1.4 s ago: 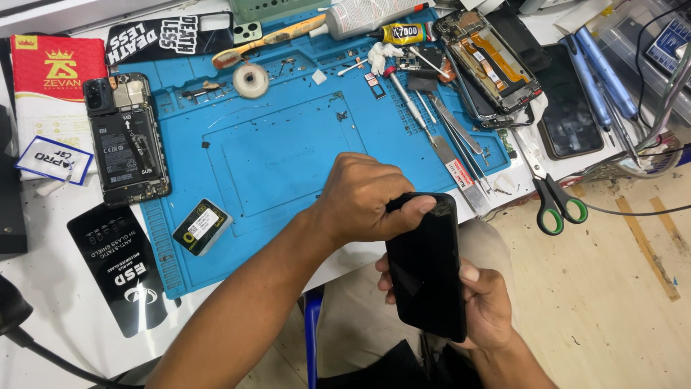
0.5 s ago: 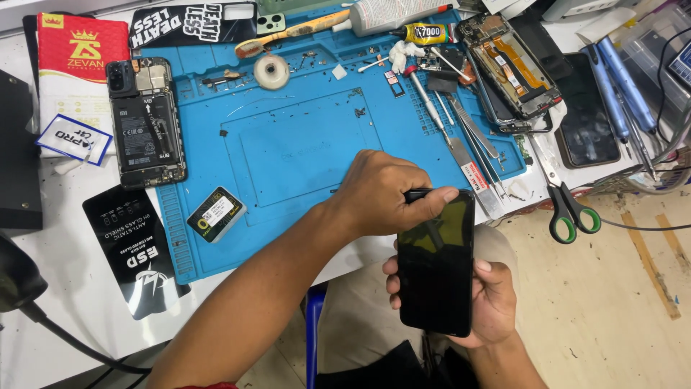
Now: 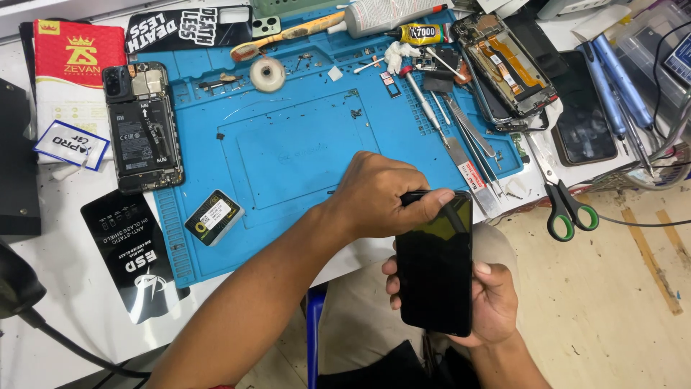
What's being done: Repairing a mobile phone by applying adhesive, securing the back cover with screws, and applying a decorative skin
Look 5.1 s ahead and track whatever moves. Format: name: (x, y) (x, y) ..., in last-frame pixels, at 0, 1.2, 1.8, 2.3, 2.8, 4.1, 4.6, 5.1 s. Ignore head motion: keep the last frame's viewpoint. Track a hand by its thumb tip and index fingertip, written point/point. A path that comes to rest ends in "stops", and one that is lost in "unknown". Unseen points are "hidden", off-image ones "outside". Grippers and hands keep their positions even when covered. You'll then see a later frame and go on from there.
black Realme phone with exposed white battery: (434, 263) (436, 268) (437, 267) (448, 264) (454, 261) stops
left hand: (447, 192)/(409, 206) (446, 202)/(411, 209) (434, 190)/(411, 208) (421, 168)/(392, 196) (419, 165)/(398, 195) (419, 167)/(398, 196) stops
right hand: (480, 263)/(401, 249) (477, 271)/(401, 256) (478, 268)/(403, 249) (491, 267)/(417, 245) (497, 264)/(419, 240) stops

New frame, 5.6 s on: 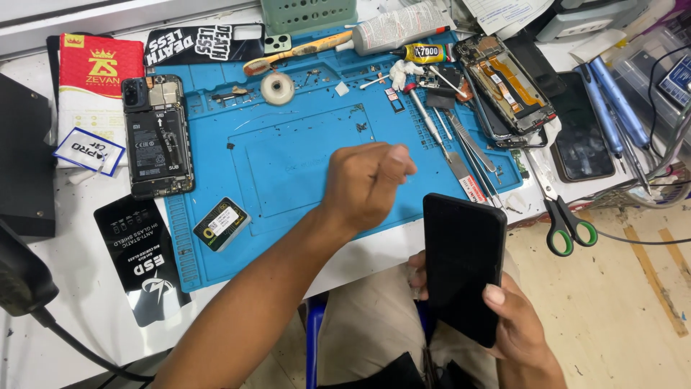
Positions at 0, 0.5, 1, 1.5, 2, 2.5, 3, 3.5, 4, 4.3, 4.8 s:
black Realme phone with exposed white battery: (463, 268) (367, 196) (353, 181) (355, 191) (363, 191) (363, 185) stops
large white-grey adhesive tube: (399, 28) (399, 28) (399, 28) (399, 28) (399, 28) (399, 28) (399, 28) (399, 28) (399, 28) (391, 32) (386, 104)
small white adhesive tube cap: (344, 46) (344, 46) (344, 46) (344, 46) (344, 46) (344, 46) (344, 46) (344, 46) (344, 46) (345, 50) (356, 102)
left hand: (399, 153)/(413, 175) (237, 69)/(297, 85) (274, 98)/(310, 112) (247, 113)/(290, 128) (334, 103)/(354, 136) (307, 128)/(316, 154) (341, 148)/(340, 170) (352, 151)/(343, 173) (366, 159)/(352, 183) (346, 150)/(335, 175) (357, 133)/(337, 88)
right hand: (489, 289)/(428, 260) (367, 242)/(363, 166) (351, 210)/(339, 141) (359, 231)/(350, 161) (355, 217)/(355, 146) (441, 195)/(449, 160) (533, 212)/(545, 187) (584, 174)/(583, 159) (430, 31)/(406, 10) (414, 32)/(388, 4) (429, 81)/(382, 74)

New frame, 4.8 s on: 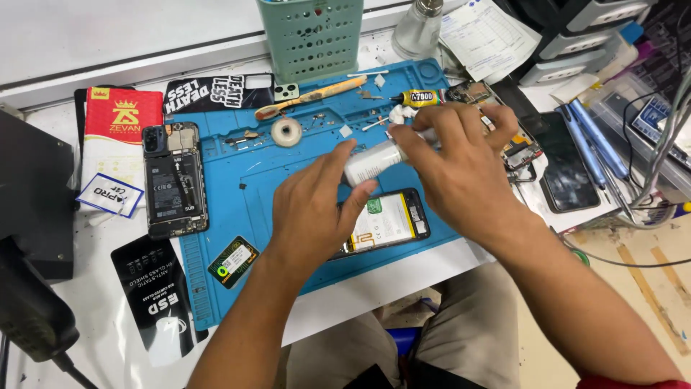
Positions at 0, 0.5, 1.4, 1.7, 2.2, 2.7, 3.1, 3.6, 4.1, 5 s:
large white-grey adhesive tube: (395, 155) (480, 222) (509, 229) (501, 214) (480, 184) (369, 172) (360, 172) (365, 170) (377, 168) (414, 162)
small white adhesive tube cap: (364, 146) (389, 228) (407, 212) (385, 209) (334, 178) (263, 141) (264, 141) stops
left hand: (371, 183)/(352, 143) (421, 235)/(424, 214) (418, 243)/(415, 193) (377, 193)/(373, 224) (323, 167)/(349, 179) (243, 136)/(275, 162) stops
right hand: (435, 138)/(393, 132) (474, 266)/(431, 229) (484, 228)/(492, 199) (455, 218)/(473, 187) (440, 184)/(455, 166) (335, 191)/(345, 199) (328, 191)/(336, 198) (333, 189)/(340, 200) (344, 186)/(350, 195) (380, 177)/(385, 187)

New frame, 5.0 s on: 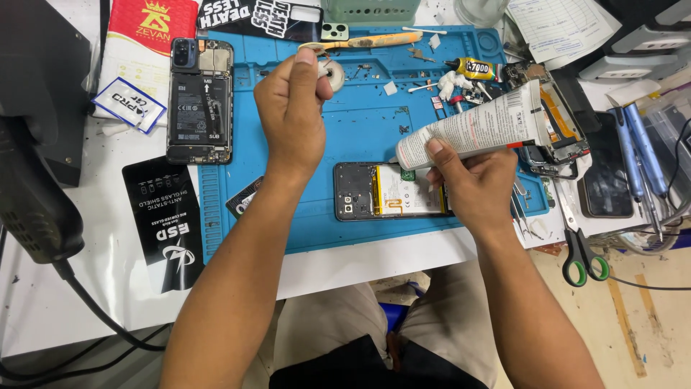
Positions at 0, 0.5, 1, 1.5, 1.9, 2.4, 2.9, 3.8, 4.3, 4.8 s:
large white-grey adhesive tube: (473, 130) (496, 133) (524, 136) (543, 141) (554, 147) (559, 165) (564, 189) (442, 144) (417, 137) (416, 141)
right hand: (431, 141)/(432, 153) (454, 142)/(460, 154) (480, 143)/(483, 159) (500, 144)/(501, 159) (509, 148)/(508, 168) (510, 165)/(508, 185) (514, 188)/(515, 216) (398, 154)/(407, 160) (377, 149)/(382, 154) (375, 151)/(380, 161)

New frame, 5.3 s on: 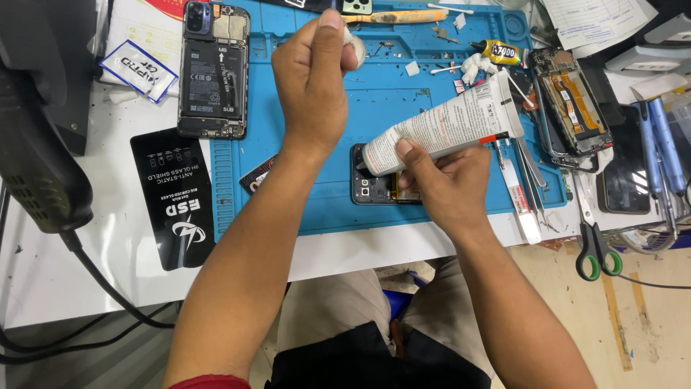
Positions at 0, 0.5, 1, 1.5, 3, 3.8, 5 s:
large white-grey adhesive tube: (445, 129) (443, 141) (446, 154) (469, 159) (565, 179) (614, 189) (554, 203)
small white adhesive tube cap: (348, 36) (343, 34) (339, 32) (335, 32) (322, 36) (404, 89) (479, 189)
left hand: (330, 18)/(347, 68) (329, 18)/(348, 64) (328, 16)/(347, 64) (328, 15)/(346, 68) (330, 21)/(347, 68) (433, 90)/(419, 115) (501, 186)/(485, 193)
right hand: (402, 140)/(400, 158) (402, 156)/(403, 180) (404, 170)/(406, 186) (425, 175)/(426, 192) (517, 182)/(510, 198) (567, 187)/(570, 194) (553, 207)/(550, 203)

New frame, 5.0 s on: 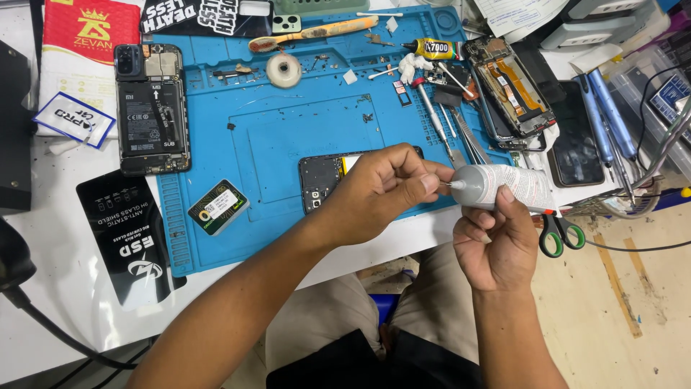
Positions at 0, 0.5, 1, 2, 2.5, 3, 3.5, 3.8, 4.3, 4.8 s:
large white-grey adhesive tube: (503, 188) (517, 195) (525, 195) (434, 18) stops
small white adhesive tube cap: (435, 184) (429, 188) (434, 185) (394, 85) (372, 31) stops
light green camera lens cover: (286, 24) (286, 24) (286, 24) (286, 24) (297, 24) outside (419, 130) (397, 179) (314, 197) (317, 197)
left hand: (432, 183)/(423, 190) (455, 214)/(439, 126) (429, 168)/(422, 197) (390, 30)/(378, 22) (296, 34)/(290, 18) outside/(278, 5) (405, 121)/(413, 120) (386, 165)/(398, 165) (309, 231)/(298, 206) (327, 235)/(307, 202)
right hand: (502, 192)/(500, 188) (497, 196)/(497, 189) (500, 192)/(500, 193) (510, 222)/(493, 183) (523, 255)/(499, 219) (522, 261)/(500, 224) (483, 184)/(443, 159) (424, 198)/(407, 174) (333, 207)/(327, 193) (333, 207)/(326, 194)

